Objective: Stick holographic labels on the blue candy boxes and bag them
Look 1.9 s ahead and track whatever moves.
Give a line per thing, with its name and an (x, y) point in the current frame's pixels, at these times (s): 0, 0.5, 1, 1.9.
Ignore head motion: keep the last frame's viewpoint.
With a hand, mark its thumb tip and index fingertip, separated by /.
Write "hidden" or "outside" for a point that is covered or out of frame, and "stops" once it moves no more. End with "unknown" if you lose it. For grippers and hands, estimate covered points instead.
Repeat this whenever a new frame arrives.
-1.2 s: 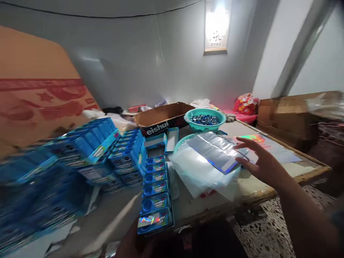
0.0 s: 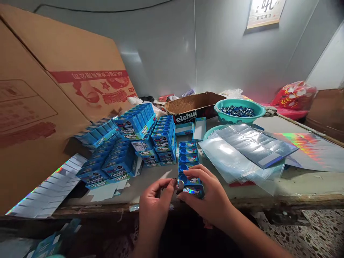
holographic label: (180, 185) (177, 181) (179, 180) (174, 176)
left hand: (175, 179)/(175, 182) (176, 175)/(174, 181) (175, 171)/(172, 187) (169, 168)/(168, 181)
right hand: (179, 197)/(182, 175) (181, 182)/(175, 179) (190, 175)/(185, 169) (182, 176)/(183, 184)

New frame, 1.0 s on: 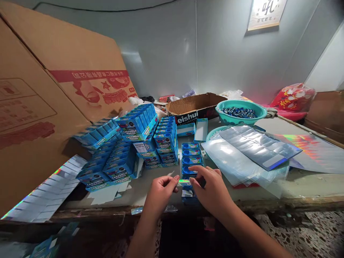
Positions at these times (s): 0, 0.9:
left hand: (180, 174)/(176, 189) (174, 170)/(173, 184)
right hand: (195, 177)/(189, 171) (188, 178)/(188, 186)

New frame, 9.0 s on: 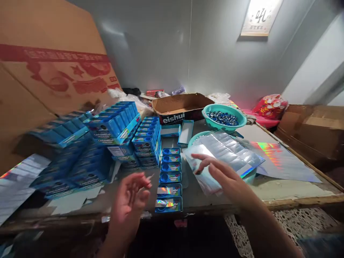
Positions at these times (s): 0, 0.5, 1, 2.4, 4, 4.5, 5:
holographic label: (188, 158) (155, 180) (161, 174) (167, 177) stops
left hand: (146, 188)/(141, 176) (144, 180)/(150, 173) (151, 170)/(153, 171) (155, 184)/(155, 185) (156, 185)/(156, 185) unknown
right hand: (209, 164)/(200, 173) (182, 162)/(168, 182) (167, 171)/(166, 177) (256, 148)/(254, 142) (245, 160)/(250, 161) (245, 165)/(255, 162) (247, 159)/(257, 157)

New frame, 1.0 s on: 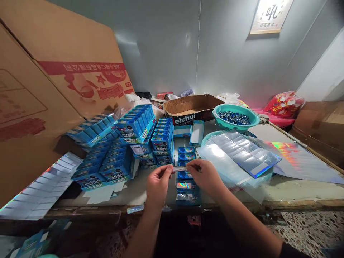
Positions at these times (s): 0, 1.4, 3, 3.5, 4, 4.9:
holographic label: hidden hidden hidden (270, 161) (278, 159) (184, 156)
left hand: (172, 164)/(172, 166) (173, 179)/(172, 180) (174, 180)/(173, 180) unknown
right hand: (187, 165)/(185, 171) (273, 146)/(269, 140) (260, 158)/(266, 159) (261, 162)/(271, 160) (264, 156)/(274, 154) (189, 153)/(190, 154)

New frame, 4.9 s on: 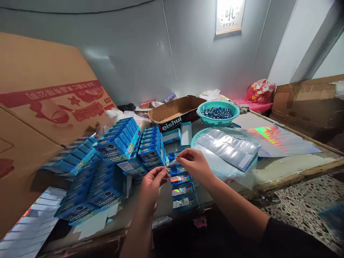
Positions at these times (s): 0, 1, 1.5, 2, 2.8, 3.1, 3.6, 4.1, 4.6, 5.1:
holographic label: (173, 163) (176, 170) stops
holographic label: hidden hidden hidden (252, 144) (254, 147) (254, 147) (249, 150) (258, 152) (244, 127) (175, 164)
left hand: (168, 168)/(166, 169) (173, 171)/(173, 175) unknown
right hand: (176, 158)/(177, 159) (183, 169)/(181, 156) (248, 138)/(250, 131) (250, 146)/(254, 142) (250, 147)/(253, 144) (250, 147)/(252, 146) (244, 152)/(254, 152) (253, 159)/(266, 155) (285, 143)/(253, 149) (200, 175)/(177, 170)

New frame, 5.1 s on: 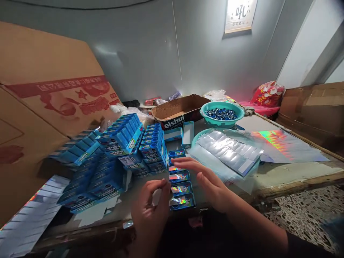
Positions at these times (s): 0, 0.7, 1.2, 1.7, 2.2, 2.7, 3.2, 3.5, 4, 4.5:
holographic label: (173, 162) (166, 169) (163, 168) (166, 157) (171, 157) (173, 160) (172, 161) (164, 167) (155, 162) (168, 166)
left hand: (169, 184)/(167, 183) (156, 162)/(156, 163) (157, 160)/(167, 166) (164, 163)/(166, 162) (168, 158)/(167, 158) (166, 158)/(165, 159) (168, 158)/(163, 160) (167, 164)/(163, 163) (157, 157)/(154, 159) (159, 158)/(159, 158)
right hand: (197, 175)/(174, 168) (174, 163)/(170, 156) (163, 163)/(163, 167) (166, 152)/(166, 155) (176, 150)/(177, 154) (177, 154)/(179, 158) (181, 157)/(181, 160) (182, 158)/(181, 159) (183, 162)/(175, 157) (179, 150)/(175, 148)

